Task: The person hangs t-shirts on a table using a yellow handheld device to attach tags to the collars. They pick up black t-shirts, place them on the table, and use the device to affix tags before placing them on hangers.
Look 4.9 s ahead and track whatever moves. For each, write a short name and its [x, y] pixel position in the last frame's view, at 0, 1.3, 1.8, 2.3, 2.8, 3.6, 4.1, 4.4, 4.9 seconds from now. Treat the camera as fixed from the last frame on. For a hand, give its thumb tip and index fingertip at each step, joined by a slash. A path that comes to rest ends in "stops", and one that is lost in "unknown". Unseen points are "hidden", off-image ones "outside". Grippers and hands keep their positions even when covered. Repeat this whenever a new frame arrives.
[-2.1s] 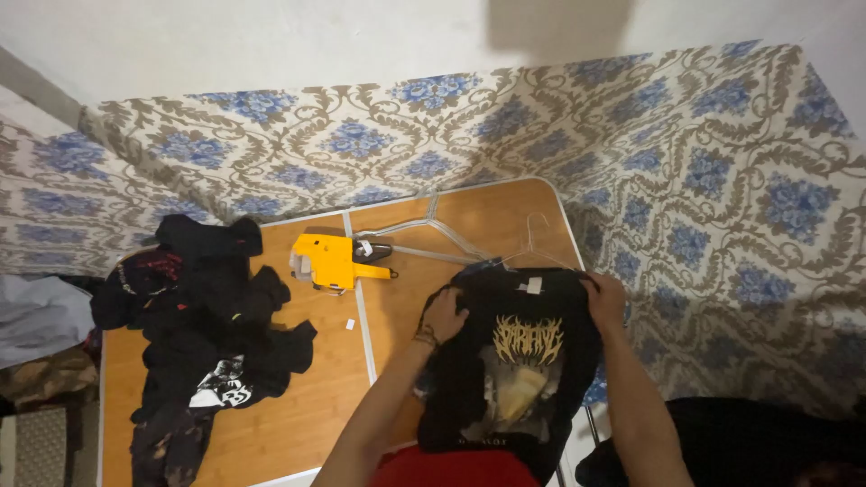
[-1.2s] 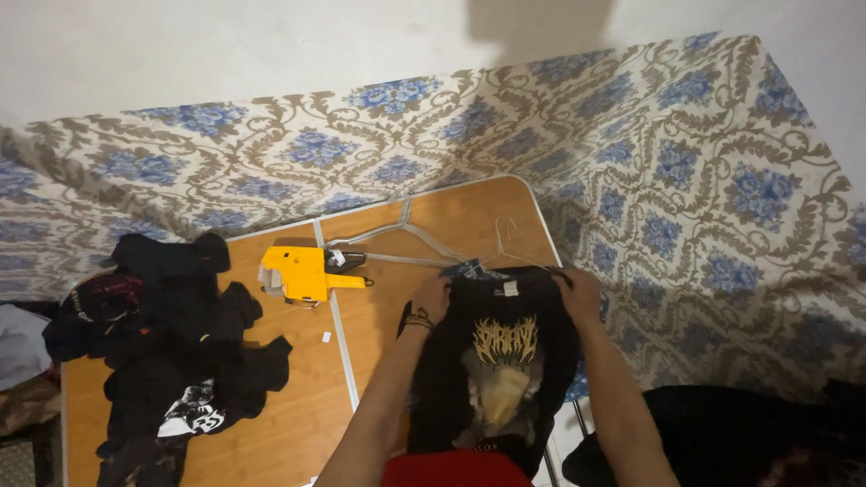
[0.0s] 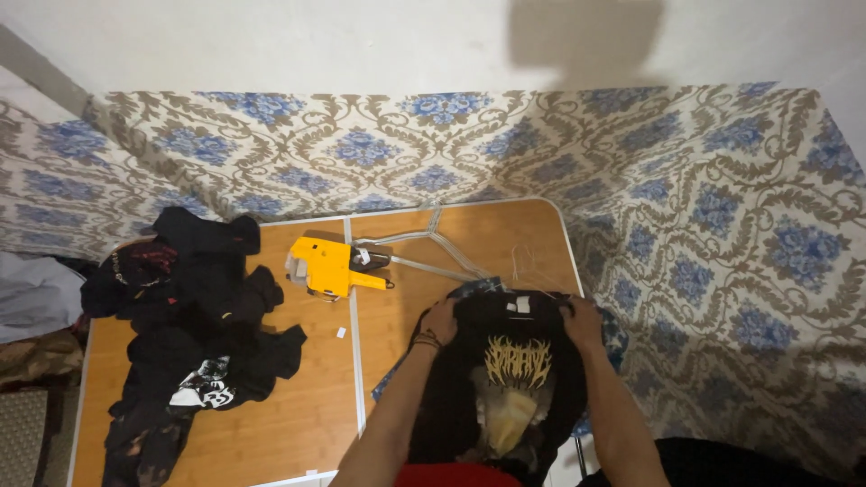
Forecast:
black t-shirt with gold logo on a hanger: [511, 381] [517, 367] [514, 370] [508, 365] [526, 375] stops
black t-shirt with white gothic lettering: [211, 372] [211, 372] [211, 372] [211, 372] [211, 372] [221, 363] [233, 361] [340, 339] [360, 341]
left hand: [452, 317]/[457, 299] [468, 340]/[459, 313] [460, 347]/[450, 314] [405, 370]/[395, 341] [315, 384]/[302, 370] [258, 358]/[224, 354] [265, 344]/[272, 341] [341, 341]/[341, 338] [328, 325]/[316, 319]
right hand: [562, 306]/[566, 298] [526, 329]/[546, 313] [521, 342]/[537, 315] [520, 334]/[540, 310] [462, 349]/[465, 322] [428, 375]/[430, 348] [399, 348]/[402, 332] [363, 326]/[356, 329] [400, 308]/[376, 312]

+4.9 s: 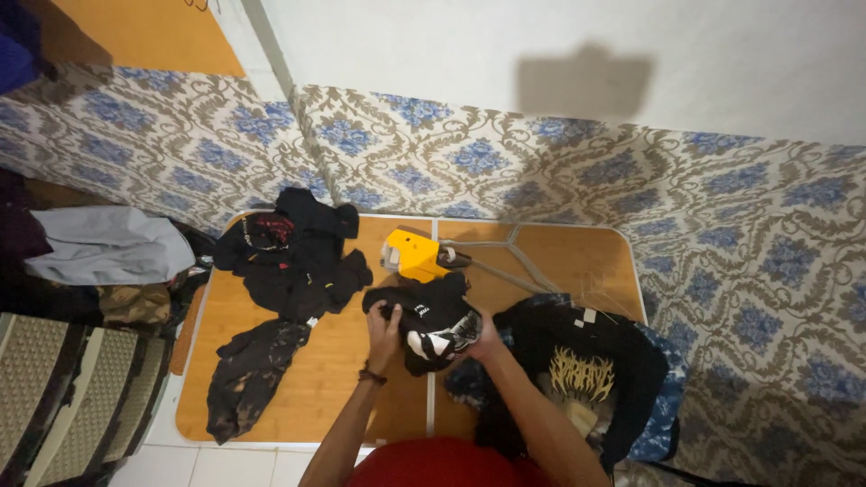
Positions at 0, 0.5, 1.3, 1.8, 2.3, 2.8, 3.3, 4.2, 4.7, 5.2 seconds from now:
black t-shirt with white gothic lettering: [433, 322] [439, 326] [387, 319] [424, 320] [444, 332] [397, 303] [404, 333] [412, 314] [410, 281] [441, 289]
left hand: [397, 307]/[385, 300] [402, 296]/[408, 286] [381, 302]/[384, 293] [407, 338]/[404, 324] [399, 304]/[415, 300] [332, 296]/[349, 277] [356, 304]/[375, 293] [228, 278]/[247, 292] [388, 228]/[389, 228] [433, 313]/[428, 278]
right hand: [469, 300]/[445, 301] [471, 312]/[449, 315] [431, 327]/[431, 306] [454, 289]/[426, 289] [480, 298]/[456, 294] [484, 338]/[483, 334] [432, 304]/[424, 287] [569, 288]/[572, 286] [454, 295]/[467, 260] [473, 263]/[462, 241]

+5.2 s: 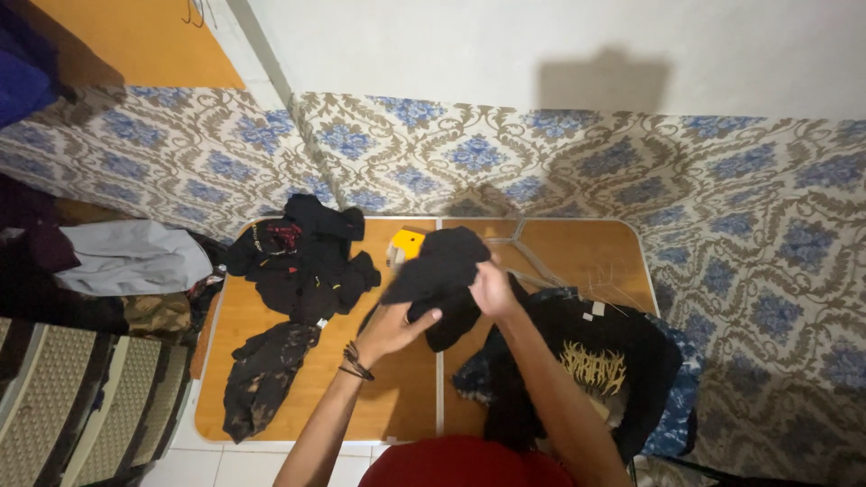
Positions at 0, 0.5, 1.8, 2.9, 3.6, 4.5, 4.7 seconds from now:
black t-shirt with white gothic lettering: [441, 281] [518, 302] [440, 318] [444, 325] [451, 355] [442, 348] [443, 351]
left hand: [434, 306]/[429, 271] [453, 312]/[456, 261] [419, 269]/[422, 257] [391, 326]/[388, 313] [378, 316]/[392, 296] [372, 275]/[376, 266] [382, 293]/[382, 280]
right hand: [475, 256]/[463, 236] [516, 228]/[525, 244] [482, 308]/[479, 264] [521, 288]/[518, 267] [526, 330]/[513, 297] [517, 292]/[521, 277] [510, 304]/[522, 289]

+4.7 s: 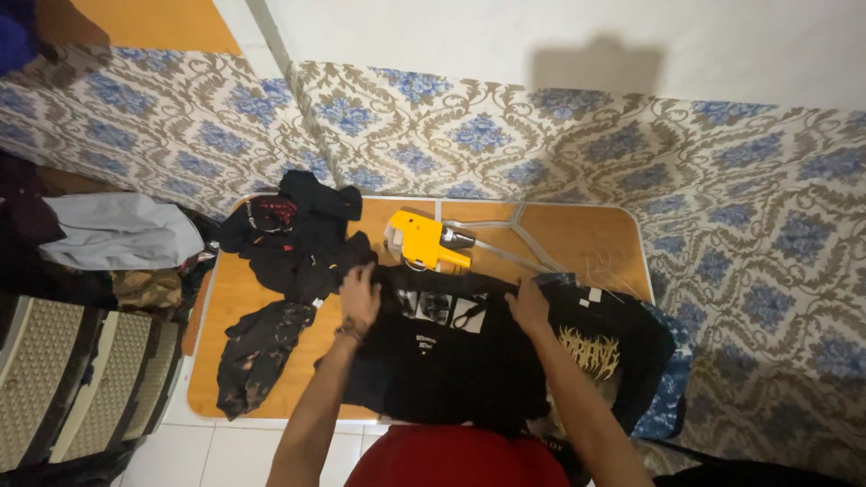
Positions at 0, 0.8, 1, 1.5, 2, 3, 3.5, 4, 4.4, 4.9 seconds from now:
black t-shirt with white gothic lettering: [440, 341] [430, 346] [434, 364] [439, 373] [441, 356] [439, 338] [432, 315] [438, 353] [441, 338] [450, 395]
left hand: [378, 282]/[378, 268] [400, 392]/[402, 390] [402, 419]/[399, 420] [405, 323]/[407, 302] [376, 286]/[376, 279] [358, 260]/[354, 249] [334, 237]/[333, 225] [364, 337]/[358, 312] [382, 316]/[383, 289] [372, 408]/[366, 384]
right hand: [508, 293]/[520, 278] [486, 345]/[489, 341] [502, 394]/[502, 392] [488, 310]/[485, 287] [506, 301]/[513, 290] [533, 273]/[541, 263] [551, 242]/[557, 239] [540, 338]/[533, 301] [531, 292]/[536, 282] [536, 376]/[530, 358]

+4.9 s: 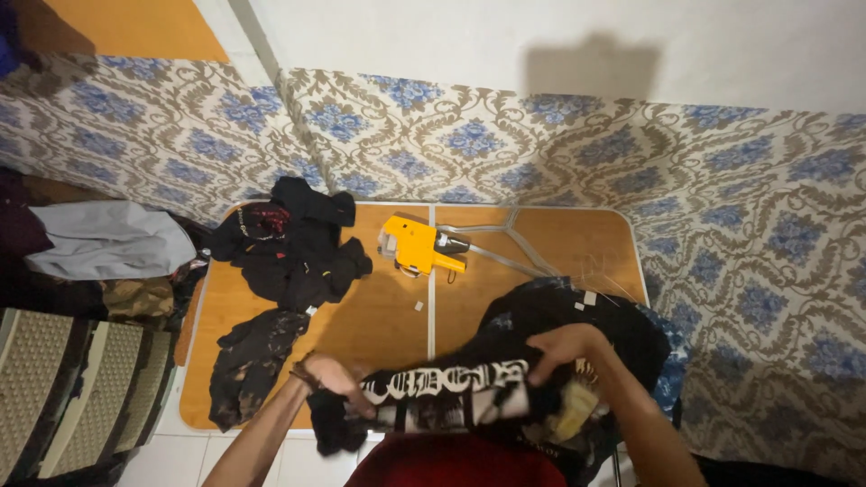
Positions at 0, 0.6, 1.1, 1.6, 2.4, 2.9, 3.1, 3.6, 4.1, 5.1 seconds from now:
black t-shirt with white gothic lettering: [447, 399] [435, 354] [438, 368] [435, 358] [437, 367] [436, 364] [439, 378] [438, 381] [433, 378] [425, 369]
left hand: [368, 413]/[362, 390] [371, 296]/[363, 286] [382, 317]/[377, 292] [372, 297]/[373, 289] [379, 343]/[383, 325] [368, 309]/[367, 302] [384, 351]/[380, 320] [377, 322]/[376, 312] [386, 311]/[377, 292] [408, 342]/[394, 313]
right hand: [533, 379]/[526, 361] [491, 292]/[496, 279] [489, 332]/[495, 313] [510, 296]/[503, 288] [501, 329]/[501, 323] [517, 297]/[519, 289] [520, 312]/[524, 303] [501, 312]/[502, 301] [495, 297]/[499, 282] [451, 278]/[455, 263]

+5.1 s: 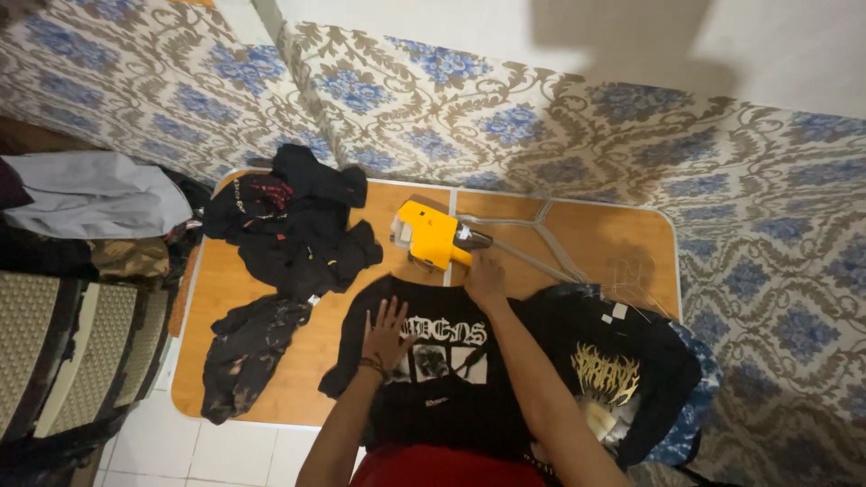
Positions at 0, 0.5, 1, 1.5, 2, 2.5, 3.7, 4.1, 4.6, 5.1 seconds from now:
yellow tag gun: [433, 235] [433, 235] [433, 235] [433, 235] [433, 235] [432, 233] [448, 246] [501, 273] [519, 317] [522, 335]
left hand: [417, 334]/[404, 302] [421, 346]/[396, 318] [389, 333]/[377, 297] [330, 298]/[327, 289] [417, 346]/[410, 320] [425, 343]/[414, 313] [419, 347]/[411, 318] [418, 303]/[428, 296] [462, 292]/[488, 284] [460, 300]/[493, 290]
right hand: [469, 269]/[474, 253] [440, 330]/[454, 303] [464, 325]/[480, 298] [496, 324]/[517, 301] [475, 292]/[490, 260] [463, 266]/[463, 239] [467, 265]/[477, 244] [510, 314]/[506, 306] [514, 348]/[516, 327] [508, 361]/[511, 353]

